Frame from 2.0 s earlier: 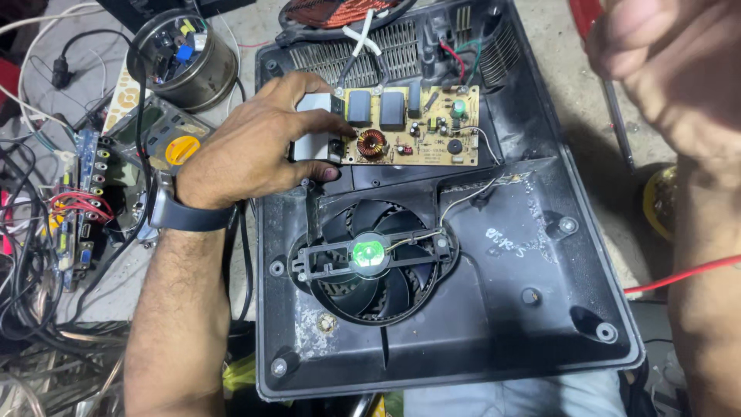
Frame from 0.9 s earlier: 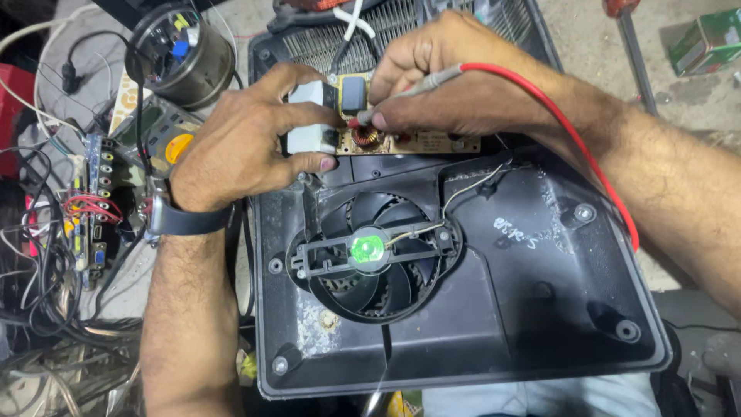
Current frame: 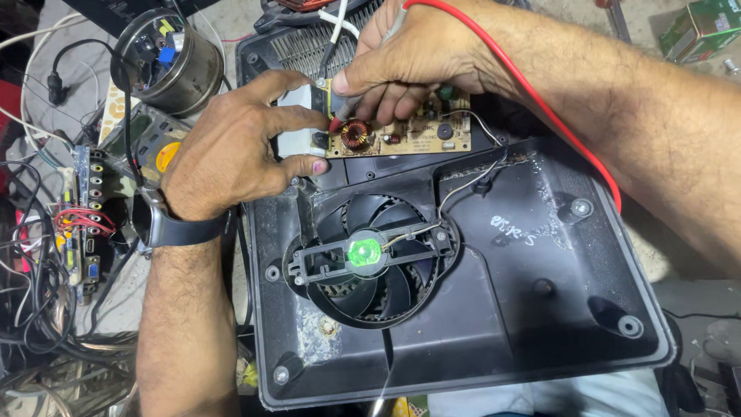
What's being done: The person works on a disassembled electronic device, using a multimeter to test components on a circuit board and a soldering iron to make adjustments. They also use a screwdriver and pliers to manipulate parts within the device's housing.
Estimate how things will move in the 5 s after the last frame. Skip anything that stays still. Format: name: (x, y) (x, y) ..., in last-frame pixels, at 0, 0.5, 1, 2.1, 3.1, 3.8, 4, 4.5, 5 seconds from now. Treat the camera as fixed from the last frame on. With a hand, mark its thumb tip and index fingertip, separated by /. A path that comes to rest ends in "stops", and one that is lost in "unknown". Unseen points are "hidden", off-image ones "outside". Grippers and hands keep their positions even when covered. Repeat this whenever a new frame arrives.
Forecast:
circuit board with heatsink: (380, 130) (377, 124) (380, 124) (372, 113) (369, 113) (366, 115) (368, 115) (371, 119) (369, 102)
multimeter probe with red lead: (365, 75) (366, 58) (368, 56) (335, 66) (355, 44) (358, 34) (360, 35) (353, 49) (347, 13)
left hand: (322, 175)/(325, 123) (321, 168)/(296, 58) (318, 171)/(294, 49) (319, 166)/outside (326, 164)/(275, 5) (326, 164)/(271, 1) (325, 164)/(275, 5) (325, 163)/(275, 4) (317, 121)/outside
right hand: (339, 85)/(355, 100) (337, 74)/(362, 71) (338, 71)/(364, 76) (293, 48)/(328, 59) (331, 39)/(351, 39) (330, 25)/(354, 34) (333, 28)/(352, 35) (329, 44)/(350, 43) outside/(341, 21)

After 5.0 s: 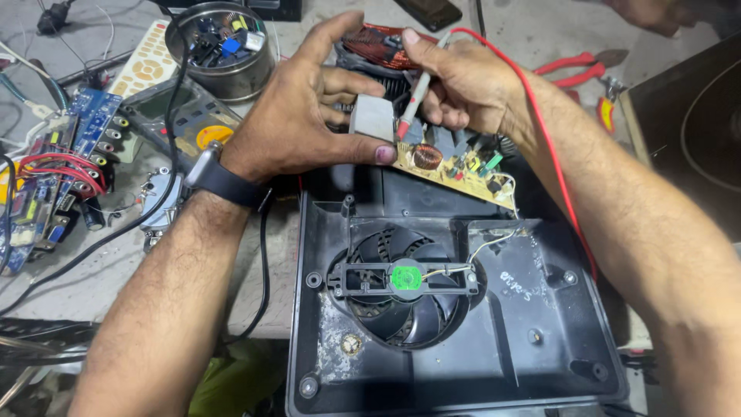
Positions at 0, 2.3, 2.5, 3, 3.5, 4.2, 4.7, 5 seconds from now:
circuit board with heatsink: (438, 160) (444, 161) (444, 161) (444, 161) (425, 161) (426, 160) (442, 140) (439, 143)
multimeter probe with red lead: (420, 88) hidden hidden hidden hidden (581, 220) stops
left hand: (386, 159)/(354, 7) (416, 111)/(402, 66) (410, 107)/(398, 72) (405, 110)/(390, 82) (391, 152)/(377, 90) (374, 162)/(371, 100) (402, 101)/(383, 94) (396, 108)/(382, 94)

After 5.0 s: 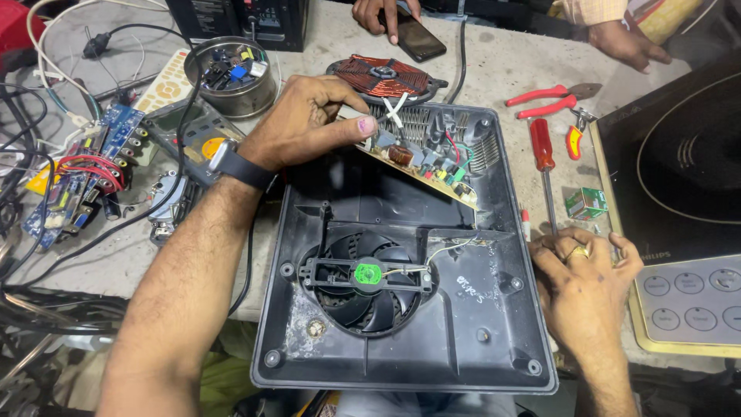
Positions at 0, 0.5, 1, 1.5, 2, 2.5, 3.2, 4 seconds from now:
circuit board with heatsink: (408, 160) (394, 176) (393, 178) (399, 178) (402, 174) (403, 175) (402, 177) (408, 188)
red-handled screwdriver: (545, 171) (545, 171) (547, 161) (513, 183) (478, 206) (474, 207) (478, 203) (512, 210)
left hand: (366, 129)/(360, 117) (342, 188)/(359, 133) (340, 198)/(356, 146) (343, 199)/(358, 144) (345, 198)/(359, 140) (347, 199)/(361, 135) (345, 200)/(363, 135) (347, 212)/(346, 154)
right hand: (533, 279)/(531, 249) (551, 276)/(536, 241) (538, 146)/(565, 127) (594, 99)/(631, 38) (499, 228)/(495, 207) (492, 224)/(488, 202) (501, 199)/(507, 225) (537, 208)/(556, 225)

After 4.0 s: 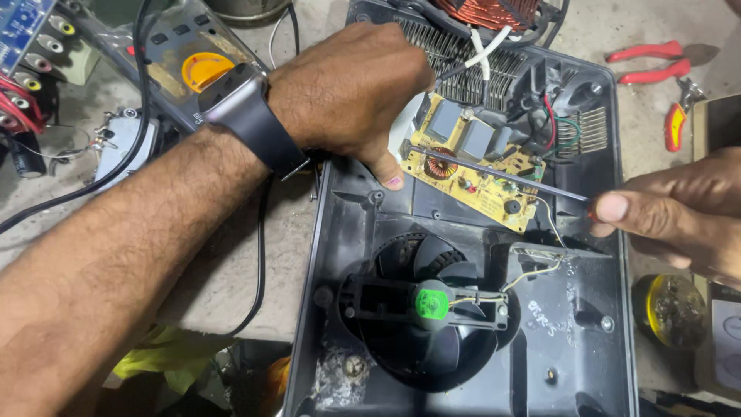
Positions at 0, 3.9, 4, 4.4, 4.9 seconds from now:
red flashlight: hidden hidden hidden (489, 366) (508, 375)
right hand: (617, 208)/(626, 228) (445, 372)/(435, 356) stops

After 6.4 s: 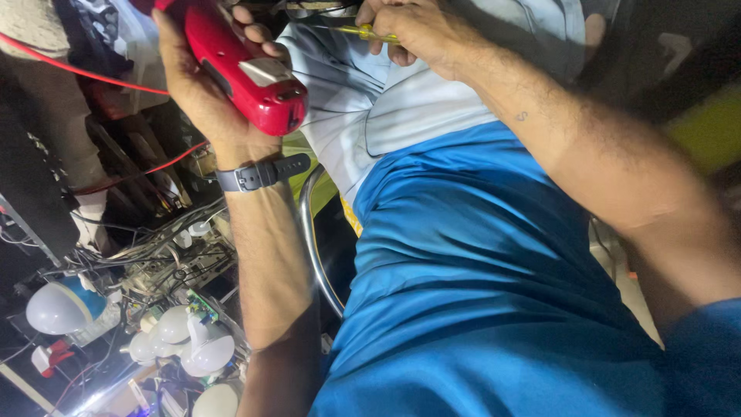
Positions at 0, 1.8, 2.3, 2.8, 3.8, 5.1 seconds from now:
small yellow screwdriver: (364, 31) (377, 5) (371, 7) (340, 1) outside outside
right hand: (379, 34)/(361, 24) outside (383, 3)/(376, 1) outside outside outside

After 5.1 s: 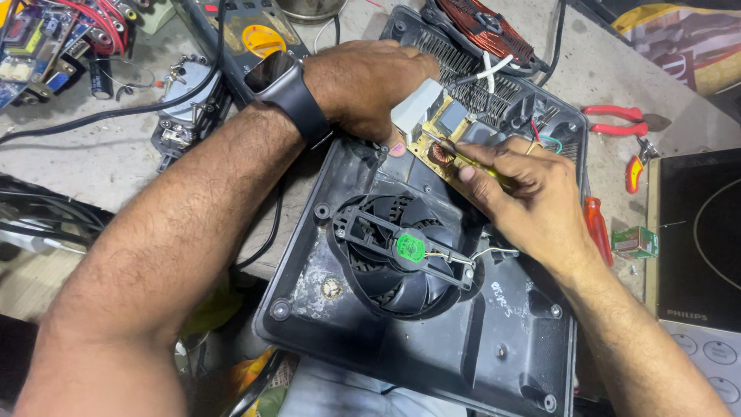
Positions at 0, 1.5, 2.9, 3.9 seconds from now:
circuit board with heatsink: (447, 132) (476, 188) (473, 207) (405, 159)
small yellow screwdriver: (465, 160) (443, 156) (444, 170) (656, 152)
left hand: (393, 150)/(421, 88) (395, 149)/(403, 124) (406, 157)/(414, 125) (369, 170)/(392, 88)
right hand: (464, 177)/(462, 147) (476, 183)/(447, 163) (473, 185)/(448, 177) (590, 180)/(584, 138)

